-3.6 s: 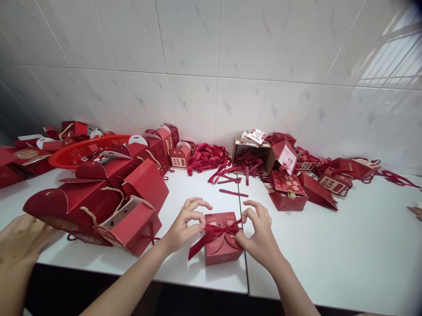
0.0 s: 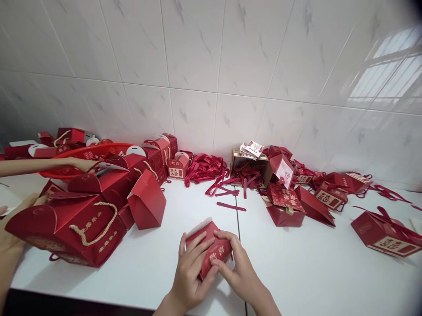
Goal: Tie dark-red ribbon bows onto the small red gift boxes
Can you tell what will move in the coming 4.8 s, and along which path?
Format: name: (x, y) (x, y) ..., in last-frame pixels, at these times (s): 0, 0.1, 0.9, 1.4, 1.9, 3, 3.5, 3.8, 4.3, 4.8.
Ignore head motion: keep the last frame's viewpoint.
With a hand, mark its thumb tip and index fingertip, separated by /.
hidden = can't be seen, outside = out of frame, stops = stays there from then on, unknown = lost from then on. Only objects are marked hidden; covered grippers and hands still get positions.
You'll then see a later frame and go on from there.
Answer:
long dark-red ribbon: hidden hidden hidden hidden hidden (227, 179) (234, 198) (241, 220) (272, 315) (270, 311)

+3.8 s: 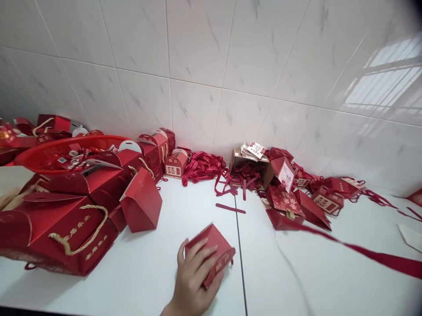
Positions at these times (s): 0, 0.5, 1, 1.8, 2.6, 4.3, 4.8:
long dark-red ribbon: (244, 226) outside outside outside outside (252, 289) (232, 262)
left hand: (215, 269)/(220, 259) (215, 279)/(224, 254) (209, 266)/(228, 254) (216, 263)/(230, 259) (222, 265)/(237, 257) (211, 244)/(197, 223) (209, 251)/(217, 241)

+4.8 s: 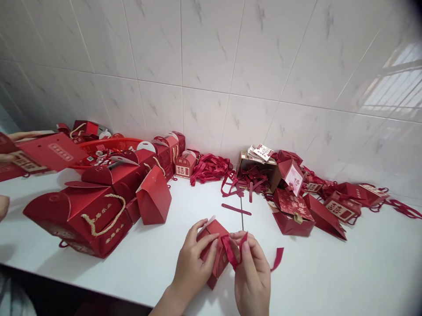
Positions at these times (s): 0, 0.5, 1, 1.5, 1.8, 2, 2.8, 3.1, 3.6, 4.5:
small red gift box with cord loop: (216, 250) (211, 256) (216, 264) (220, 265) (219, 261) (220, 262) (221, 261) (220, 262) (223, 259) (226, 261)
long dark-red ribbon: (232, 250) (210, 237) (210, 235) (208, 237) (215, 242) (211, 246) (216, 246) (206, 242) (212, 248) (226, 242)
left hand: (213, 242)/(220, 234) (200, 238)/(200, 229) (203, 246)/(201, 234) (207, 232)/(206, 243) (186, 241)/(183, 250) (175, 245)/(171, 254) (201, 236)/(207, 236) (207, 240)/(210, 235) (191, 241)/(186, 246) (191, 235)/(191, 236)
right hand: (245, 244)/(236, 242) (211, 232)/(209, 243) (211, 231)/(210, 243) (212, 232)/(212, 236) (229, 224)/(224, 226) (231, 226)/(225, 228) (225, 229)/(221, 225) (213, 252)/(211, 231) (221, 255)/(216, 224) (264, 252)/(259, 250)

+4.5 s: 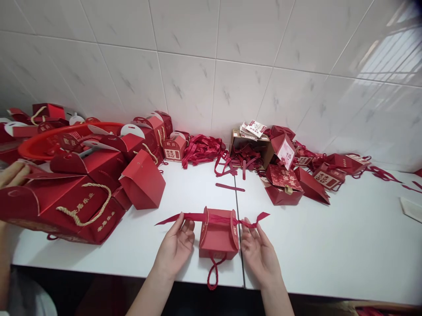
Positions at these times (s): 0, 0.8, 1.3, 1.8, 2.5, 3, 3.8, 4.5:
long dark-red ribbon: (219, 219) (219, 224) (222, 227) (221, 225) (215, 208) (218, 227) (218, 228) (215, 224)
left hand: (184, 217)/(183, 218) (179, 180)/(179, 175) (202, 166)/(203, 168) (224, 181)/(212, 167) (207, 197)/(217, 174) (165, 233)/(170, 225) (207, 228)/(213, 211) (213, 223)/(217, 216)
right hand: (255, 224)/(250, 222) (275, 193)/(281, 191) (265, 178)/(266, 175) (242, 182)/(239, 180) (239, 201)/(218, 201) (277, 232)/(279, 243) (226, 240)/(224, 214) (222, 230)/(220, 232)

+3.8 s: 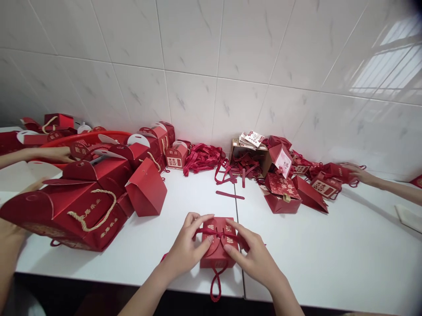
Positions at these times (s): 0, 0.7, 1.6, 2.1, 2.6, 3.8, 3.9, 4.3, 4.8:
left hand: (209, 235)/(214, 217) (214, 230)/(219, 222) (222, 233)/(222, 226) (218, 228)/(222, 222) (214, 230)/(212, 234) (210, 228)/(221, 219) (210, 226)/(220, 226) (215, 224)/(216, 229) (215, 228)/(218, 230)
right hand: (227, 246)/(225, 221) (223, 237)/(221, 239) (224, 244)/(222, 229) (231, 244)/(229, 237) (236, 243)/(231, 244) (229, 237)/(221, 221) (227, 234)/(217, 224) (224, 236)/(217, 232) (225, 237)/(220, 234)

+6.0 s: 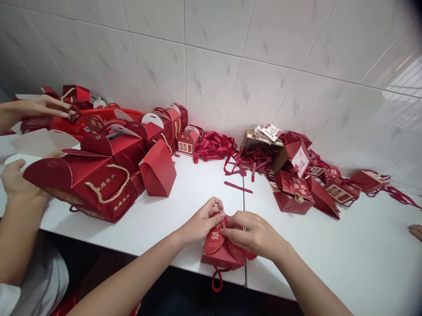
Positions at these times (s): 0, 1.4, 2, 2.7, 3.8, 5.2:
small red gift box with cord loop: (224, 245) (225, 256) (226, 255) (231, 256) (233, 256) (226, 262)
long dark-red ribbon: (226, 223) (224, 231) (224, 228) (227, 230) (228, 233) (234, 245)
left hand: (229, 211)/(222, 212) (217, 245)/(224, 243) (215, 245)/(222, 244) (218, 249)/(226, 248) (221, 253)/(231, 250) (218, 244)/(228, 244)
right hand: (230, 231)/(223, 232) (229, 245)/(224, 242) (227, 240)/(227, 241) (230, 240)/(224, 234) (237, 245)/(227, 244) (234, 239)/(229, 238)

